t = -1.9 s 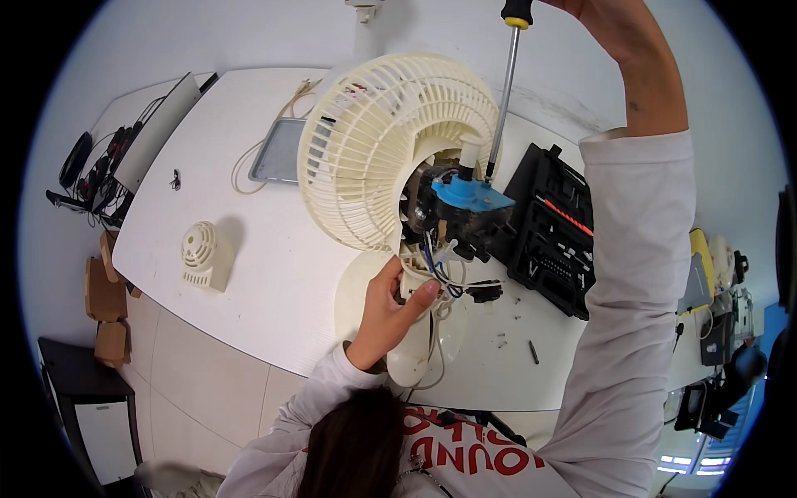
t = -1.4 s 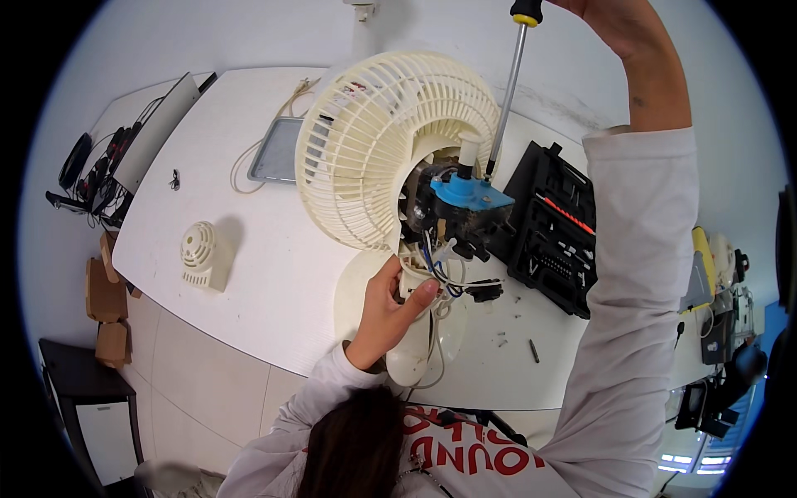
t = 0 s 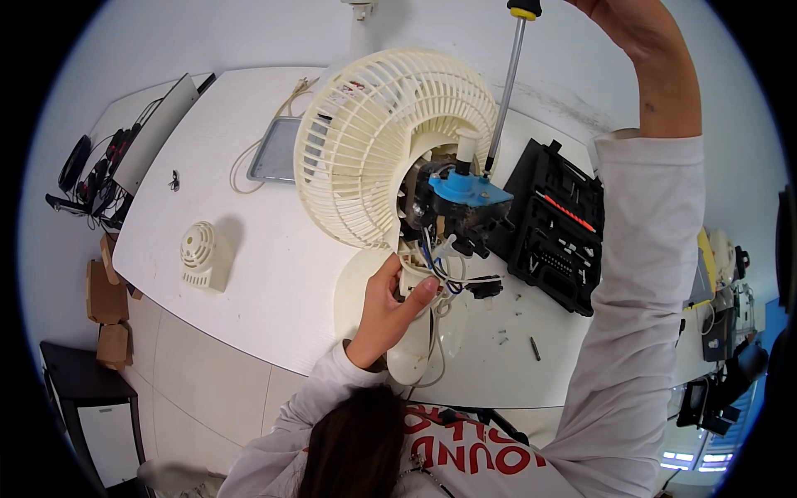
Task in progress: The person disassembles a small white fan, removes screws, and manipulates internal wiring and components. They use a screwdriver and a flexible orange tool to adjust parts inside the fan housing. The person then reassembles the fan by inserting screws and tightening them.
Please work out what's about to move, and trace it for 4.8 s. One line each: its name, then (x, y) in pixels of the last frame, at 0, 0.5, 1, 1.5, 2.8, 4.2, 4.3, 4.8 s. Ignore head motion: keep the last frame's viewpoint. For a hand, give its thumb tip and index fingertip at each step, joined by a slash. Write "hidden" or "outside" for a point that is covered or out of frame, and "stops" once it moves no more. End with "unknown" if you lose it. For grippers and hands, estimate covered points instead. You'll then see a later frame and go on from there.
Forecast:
black and yellow screwdriver: (513, 65) (510, 63) (570, 54) (585, 254) (561, 335) (616, 344) (613, 346) (615, 357)
small metal screw: hidden hidden hidden (510, 305) (470, 318) hidden hidden hidden
left hand: (434, 282)/(428, 259) (434, 282)/(429, 259) (436, 282)/(430, 258) (431, 273)/(426, 258) (464, 345)/(478, 328) (501, 305)/(507, 307) (496, 299)/(501, 301) (495, 314)/(508, 301)
right hand: outside outside outside (641, 212)/(646, 180) (620, 353)/(629, 329) (662, 373)/(672, 355) (659, 374)/(670, 356) (660, 382)/(670, 365)

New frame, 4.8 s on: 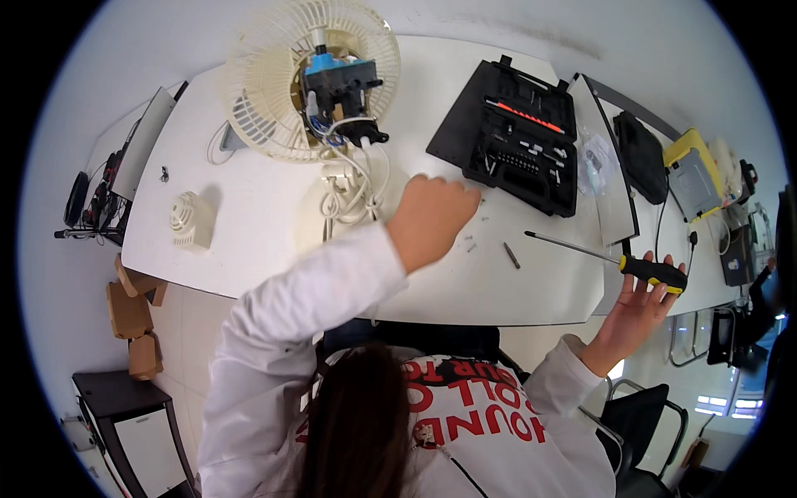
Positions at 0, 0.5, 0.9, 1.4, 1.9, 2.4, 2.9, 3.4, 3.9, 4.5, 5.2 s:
white desk fan: (324, 115) (327, 120) (339, 124) (345, 123) (348, 121) (347, 121) (345, 121) (348, 121) (352, 126) (327, 118) (336, 117)
black and yellow screwdriver: (608, 259) (643, 116) outside outside outside outside outside outside outside outside outside
left hand: (454, 221)/(464, 204) (370, 262)/(359, 217) (372, 280)/(377, 243) (377, 286)/(381, 246) (379, 287)/(382, 246) (378, 286)/(381, 246) (376, 284)/(379, 246) (374, 283)/(380, 245) (373, 284)/(379, 247) (280, 176)/(263, 170) (275, 162)/(264, 160)
right hand: (667, 282)/(679, 265) (738, 133)/(734, 96) unknown

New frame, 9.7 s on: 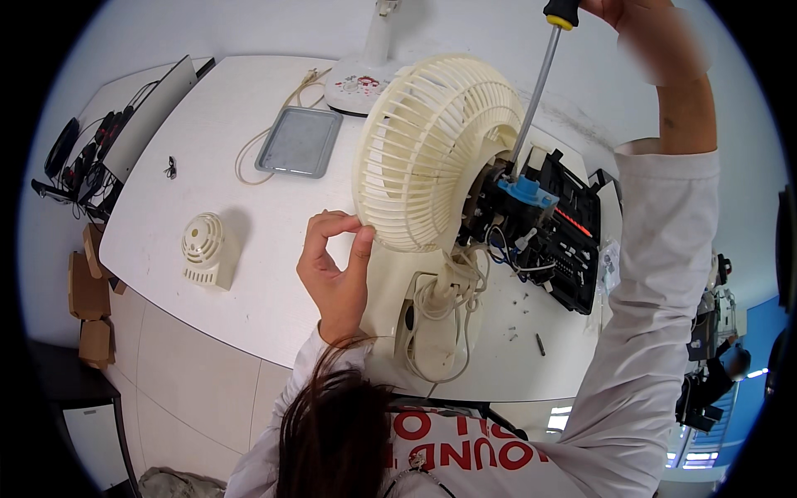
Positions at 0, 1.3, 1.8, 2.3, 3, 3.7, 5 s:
black and yellow screwdriver: (549, 55) (545, 52) (542, 48) (539, 85) (531, 138) (523, 142) (526, 136)

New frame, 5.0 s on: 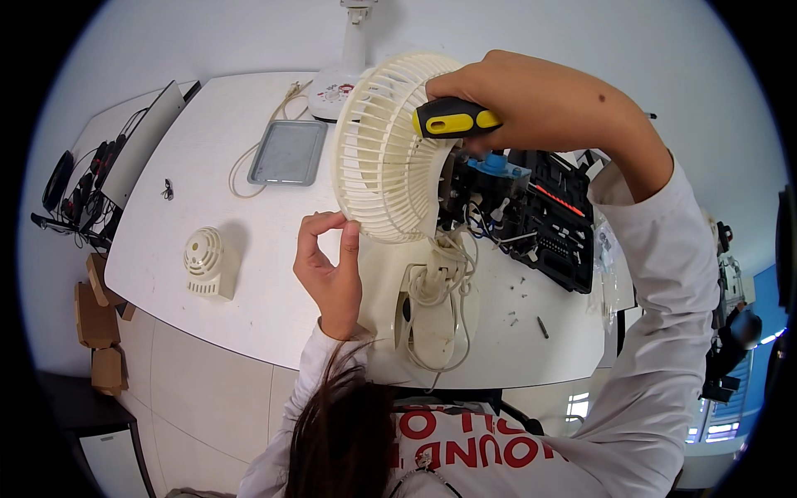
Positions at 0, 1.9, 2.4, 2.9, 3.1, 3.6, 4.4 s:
black and yellow screwdriver: (492, 118) (566, 267) (673, 249) (620, 98) (620, 99) (604, 88) (586, 70)
left hand: (356, 223)/(344, 217) (332, 218)/(320, 208) (450, 289)/(466, 270) (488, 270)/(515, 254) (490, 275)/(520, 261) (491, 300)/(523, 285) (457, 357)/(458, 352)
right hand: (473, 142)/(441, 113) (548, 273)/(563, 254) (759, 253)/(744, 228) (724, 73)/(711, 47) (723, 64)/(709, 39) (688, 28)/(669, 6) outside

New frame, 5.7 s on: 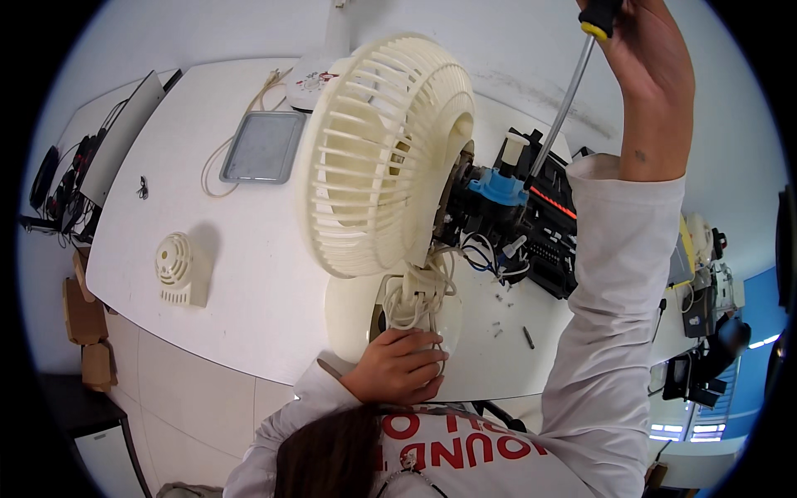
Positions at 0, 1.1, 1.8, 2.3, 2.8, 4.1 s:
black and yellow screwdriver: (583, 62) (588, 67) (584, 64) (578, 57) (566, 58) (575, 59)

